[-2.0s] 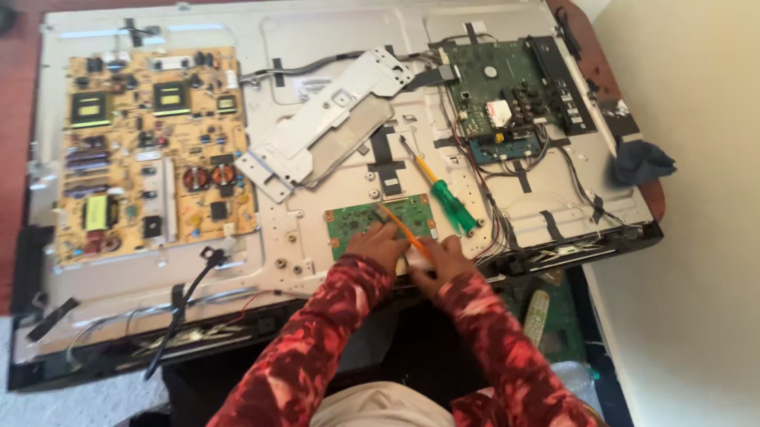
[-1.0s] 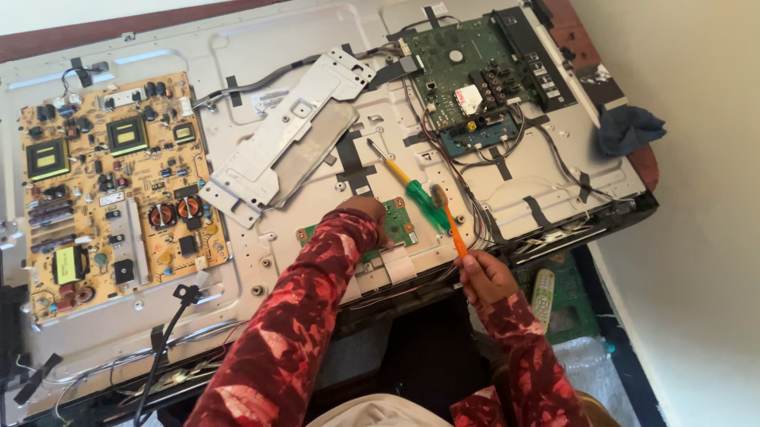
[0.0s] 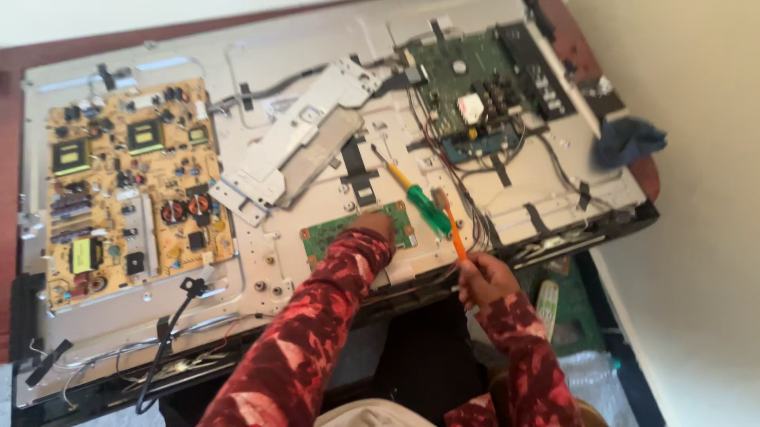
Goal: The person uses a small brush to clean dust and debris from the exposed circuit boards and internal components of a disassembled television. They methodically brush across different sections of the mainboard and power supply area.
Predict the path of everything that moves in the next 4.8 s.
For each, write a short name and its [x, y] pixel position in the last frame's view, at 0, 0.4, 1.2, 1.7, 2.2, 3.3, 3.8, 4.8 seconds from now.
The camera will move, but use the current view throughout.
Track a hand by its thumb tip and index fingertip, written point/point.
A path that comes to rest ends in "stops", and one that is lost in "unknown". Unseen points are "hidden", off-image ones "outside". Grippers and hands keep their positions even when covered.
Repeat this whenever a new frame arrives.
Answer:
orange toothbrush: [456, 236] [443, 251] [474, 217] [457, 217] [446, 217] [409, 252] [416, 247] [240, 242]
left hand: [390, 238]/[385, 237] [388, 249]/[388, 245] [321, 236]/[321, 233] [235, 291]/[236, 286] [236, 303]/[234, 299] [229, 392]/[229, 380] [186, 396]/[184, 384] [139, 270]/[123, 246]
right hand: [464, 263]/[455, 269] [471, 268]/[470, 262] [450, 228]/[455, 217] [438, 197]/[434, 228] [427, 204]/[428, 236] [392, 270]/[419, 258] [403, 273]/[436, 237] [280, 255]/[252, 240]

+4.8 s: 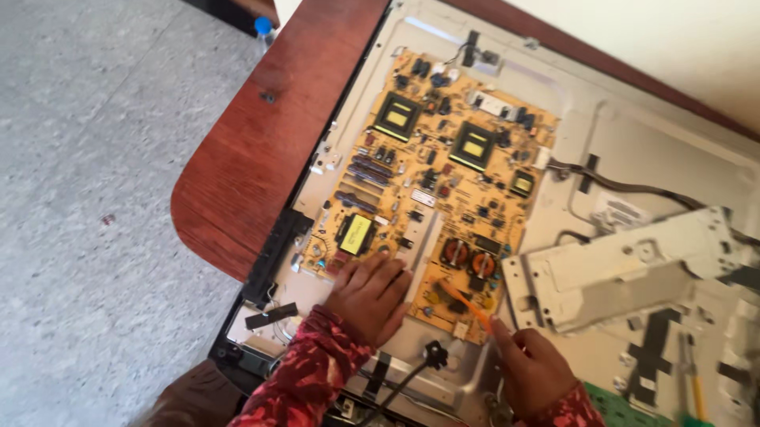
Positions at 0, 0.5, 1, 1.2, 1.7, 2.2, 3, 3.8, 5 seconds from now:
orange toothbrush: [475, 311] [478, 176] [455, 128] [418, 138] [460, 111] [505, 107] [514, 108] [468, 125] [471, 109]
left hand: [405, 304]/[406, 274] [407, 310]/[408, 271] [408, 300]/[403, 272] [400, 294]/[403, 277] [403, 295]/[404, 276] [404, 285]/[403, 274] stops
right hand: [511, 358]/[493, 322] [498, 210]/[487, 188] [477, 156]/[483, 170] [441, 144]/[454, 164] [468, 122]/[474, 130] [525, 131]/[522, 125] [550, 130]/[540, 122] [479, 157]/[481, 162] [485, 139]/[483, 138]

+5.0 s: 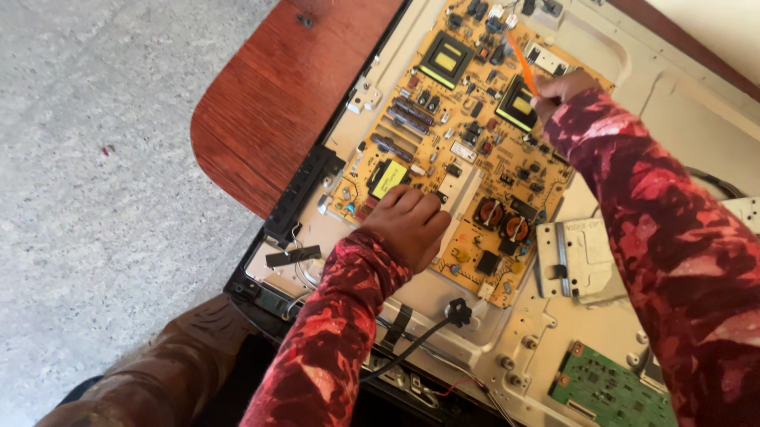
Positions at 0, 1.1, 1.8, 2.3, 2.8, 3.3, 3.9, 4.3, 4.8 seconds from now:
orange toothbrush: [524, 65] [534, 60] [537, 54] [526, 60] [511, 77] [455, 88] [462, 95] [489, 72] [450, 270]
left hand: [439, 233]/[441, 220] [431, 234]/[437, 216] [430, 234]/[438, 216] [430, 232]/[438, 216] [433, 234]/[438, 216] [430, 231]/[434, 217] [429, 226]/[430, 213] [425, 233]/[425, 224] [434, 242]/[435, 227]
right hand: [533, 100]/[530, 99] [574, 74]/[574, 87] [571, 62]/[570, 88] [542, 78]/[550, 105] [532, 90]/[546, 120] [474, 98]/[477, 130] [478, 114]/[470, 102] [487, 122]/[487, 92] [453, 309]/[458, 274]

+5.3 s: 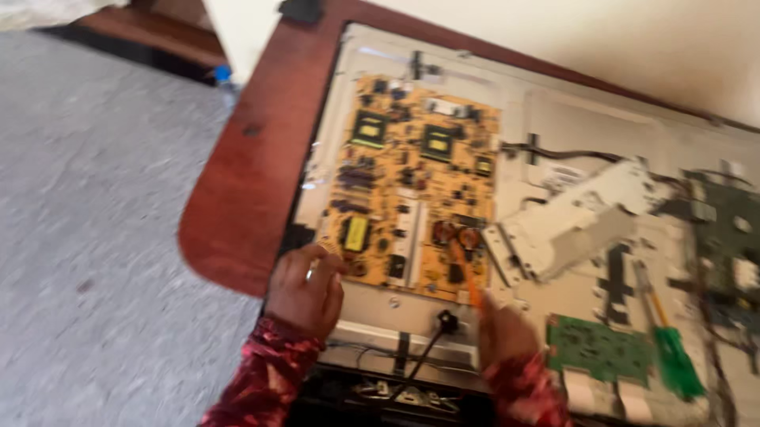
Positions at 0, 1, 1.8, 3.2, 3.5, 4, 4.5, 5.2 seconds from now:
orange toothbrush: [468, 275] [446, 219] [432, 258] [670, 342] [627, 341] [639, 366] [634, 364] [680, 370]
left hand: [334, 282]/[340, 268] [329, 289]/[332, 262] [358, 288]/[364, 272] [407, 293]/[399, 273] [589, 377]/[592, 352] [579, 377]/[583, 364] [578, 383]/[581, 370] [550, 411]/[551, 383]
right hand: [481, 319]/[488, 318] [455, 263]/[460, 243] [459, 296]/[457, 275] [665, 357]/[661, 346] [647, 377]/[638, 356] [660, 398]/[649, 376] [665, 402]/[654, 379] [698, 389]/[695, 377]

